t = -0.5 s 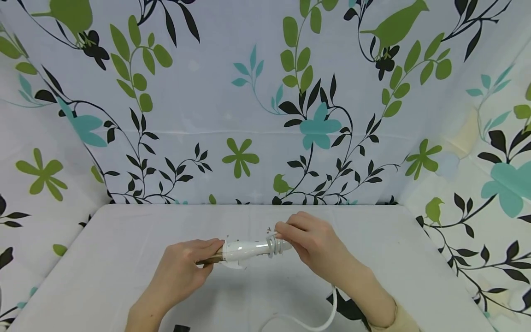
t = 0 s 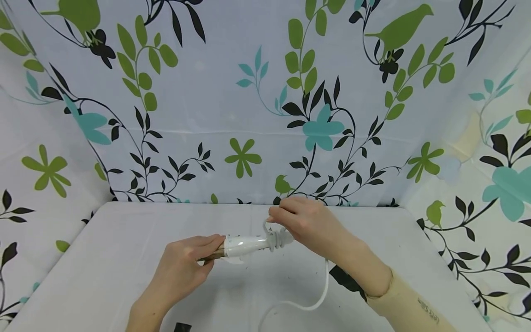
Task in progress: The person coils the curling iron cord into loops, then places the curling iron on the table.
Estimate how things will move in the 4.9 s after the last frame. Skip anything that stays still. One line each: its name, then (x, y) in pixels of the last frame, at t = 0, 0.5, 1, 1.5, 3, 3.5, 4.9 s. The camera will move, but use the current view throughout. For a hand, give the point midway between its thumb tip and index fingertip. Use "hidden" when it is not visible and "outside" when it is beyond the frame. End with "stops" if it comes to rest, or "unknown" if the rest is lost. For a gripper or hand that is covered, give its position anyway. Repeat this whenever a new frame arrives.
right hand: (268, 220) (274, 207) (278, 209) (273, 225) (262, 266) (265, 275) (269, 292)

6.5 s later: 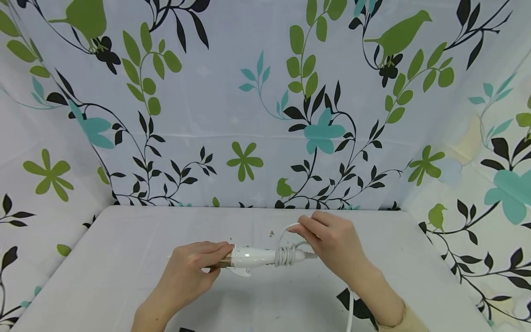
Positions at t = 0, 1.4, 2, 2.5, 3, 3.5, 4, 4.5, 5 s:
right hand: (291, 231) (276, 262) (265, 277) (265, 280) (255, 304) (251, 325) (257, 318) (273, 298) (276, 257)

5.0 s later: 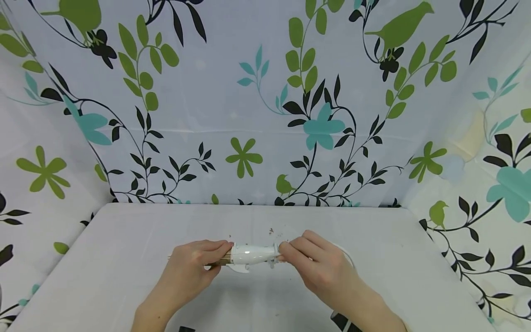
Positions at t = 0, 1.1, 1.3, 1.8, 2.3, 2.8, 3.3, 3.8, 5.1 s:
right hand: (274, 255) (280, 216) (280, 219) (277, 233) unknown

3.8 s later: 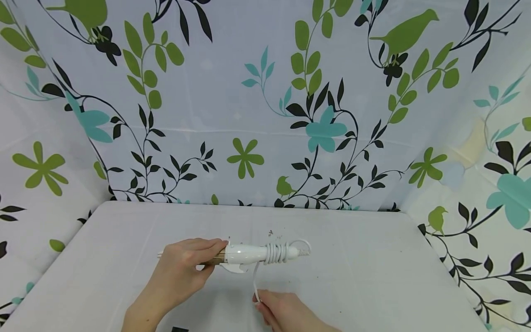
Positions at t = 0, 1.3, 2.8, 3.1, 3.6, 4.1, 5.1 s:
white curling iron with gold barrel and cord: (242, 254) (245, 251) (251, 257) (252, 254) (254, 254) (252, 259) (253, 268)
left hand: (216, 252) (218, 251) (224, 255) (226, 254) (225, 254) (224, 257) (226, 265)
right hand: (250, 305) (279, 289) (284, 221) (286, 216) (285, 214) (281, 218) (276, 238)

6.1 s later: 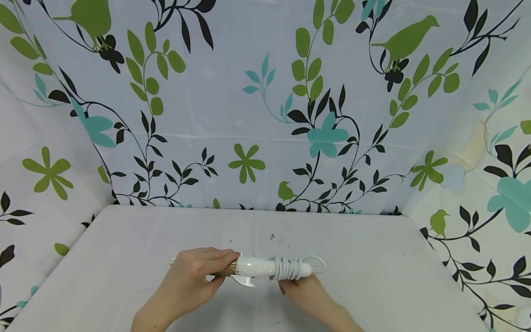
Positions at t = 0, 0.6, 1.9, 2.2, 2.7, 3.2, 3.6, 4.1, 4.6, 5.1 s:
white curling iron with gold barrel and cord: (254, 267) (248, 262) (244, 254) (246, 255) (249, 258) (254, 264) (256, 267) (254, 265) (256, 268) (256, 273)
left hand: (227, 264) (221, 261) (219, 256) (220, 258) (223, 259) (227, 263) (230, 265) (227, 264) (229, 266) (226, 270)

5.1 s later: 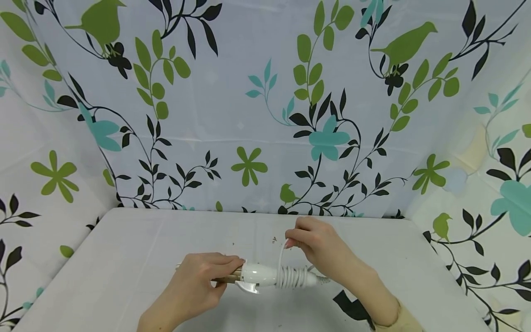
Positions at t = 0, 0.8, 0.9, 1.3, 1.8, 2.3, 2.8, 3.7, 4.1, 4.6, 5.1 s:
white curling iron with gold barrel and cord: (259, 274) (259, 274) (257, 272) (255, 268) (255, 267) (255, 264) (253, 261) (251, 260) (252, 263) (253, 264) (255, 267)
right hand: (281, 242) (276, 258) (276, 261) (281, 263) (283, 267) (278, 274) (264, 282) (271, 295) (271, 292) (270, 297) (270, 278)

